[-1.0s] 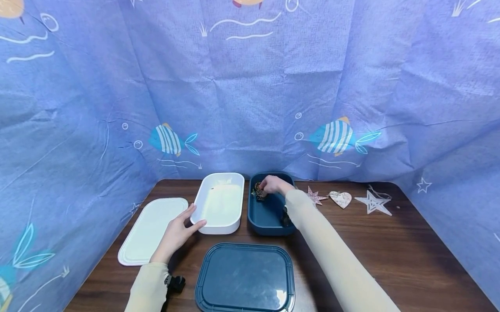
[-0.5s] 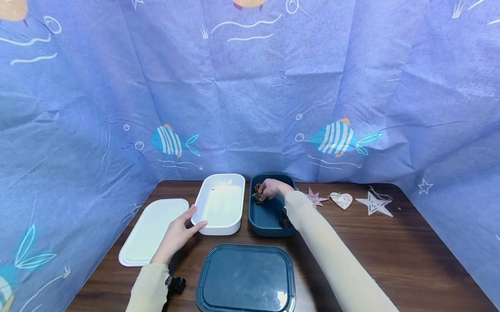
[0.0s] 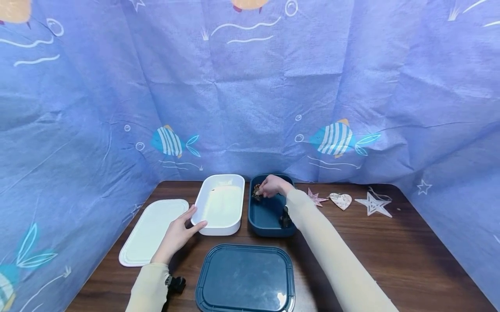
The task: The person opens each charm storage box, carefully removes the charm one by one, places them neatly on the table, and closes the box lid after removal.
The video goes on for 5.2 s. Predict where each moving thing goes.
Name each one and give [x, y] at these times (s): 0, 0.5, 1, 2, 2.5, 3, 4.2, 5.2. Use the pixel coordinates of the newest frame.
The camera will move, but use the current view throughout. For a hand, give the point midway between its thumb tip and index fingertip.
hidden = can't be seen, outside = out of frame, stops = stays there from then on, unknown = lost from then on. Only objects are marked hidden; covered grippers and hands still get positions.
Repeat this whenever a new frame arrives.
gold-tinted pine cone charm: [257, 190] [265, 175] [292, 166] [324, 188] [331, 202] [327, 216] [319, 227] [319, 227]
right hand: [259, 194] [267, 172] [293, 164] [329, 185] [335, 200] [331, 213] [320, 224] [321, 223]

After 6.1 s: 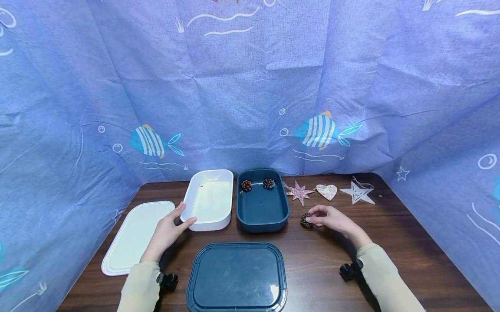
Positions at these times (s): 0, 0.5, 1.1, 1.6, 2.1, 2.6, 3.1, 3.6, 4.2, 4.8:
right hand: [309, 219] [308, 218] [306, 217] [308, 216] [314, 201] [303, 171] [278, 146] [255, 144] [243, 166] [244, 181]

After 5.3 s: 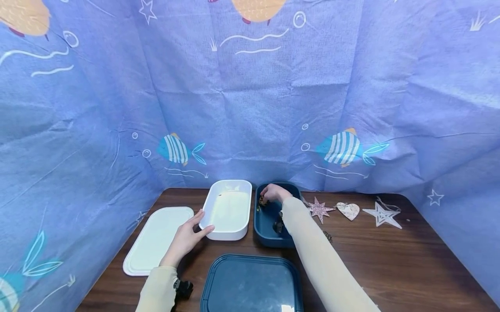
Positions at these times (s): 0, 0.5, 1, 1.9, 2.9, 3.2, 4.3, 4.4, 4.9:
brown pine cone charm: [263, 200] [264, 202] [270, 192] [288, 170] [321, 168] [327, 168] [345, 193] [347, 195] [354, 209]
right hand: [262, 200] [262, 203] [267, 195] [286, 169] [316, 166] [324, 167] [343, 193] [344, 196] [351, 210]

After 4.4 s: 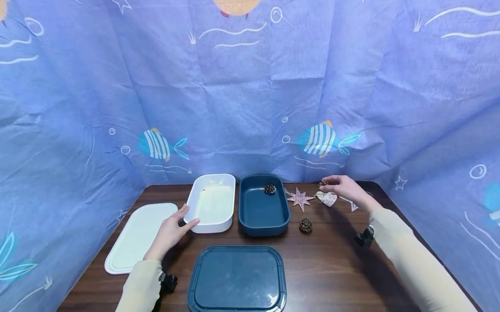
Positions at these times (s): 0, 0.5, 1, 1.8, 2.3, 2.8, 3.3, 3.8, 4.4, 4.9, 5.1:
brown pine cone charm: [324, 184] [331, 196] [336, 208] [335, 222] stops
right hand: [322, 185] [329, 198] [333, 210] [336, 221] [336, 222] [335, 223] [337, 225] [337, 223] stops

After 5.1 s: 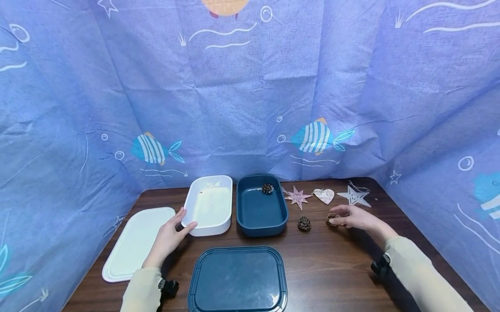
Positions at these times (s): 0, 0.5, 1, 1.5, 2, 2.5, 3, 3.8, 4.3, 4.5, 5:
right hand: [331, 218] [333, 216] [332, 203] [321, 187] [308, 173] [291, 165] [280, 164] [265, 172] [262, 180] [262, 181] [259, 189]

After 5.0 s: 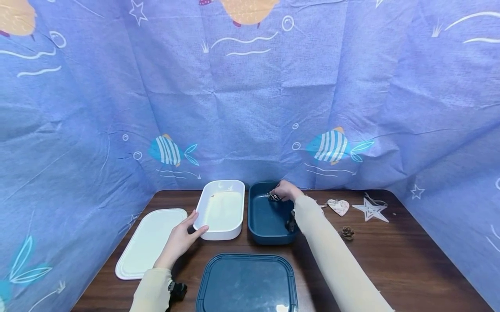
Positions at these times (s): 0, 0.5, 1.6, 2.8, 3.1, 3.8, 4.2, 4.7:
white-tipped pine cone charm: [274, 196] [266, 196] [257, 202] [261, 200] [266, 193] [287, 174] [308, 168] [337, 166]
right hand: [272, 195] [266, 194] [259, 206] [265, 200] [271, 192] [293, 172] [315, 165] [345, 162]

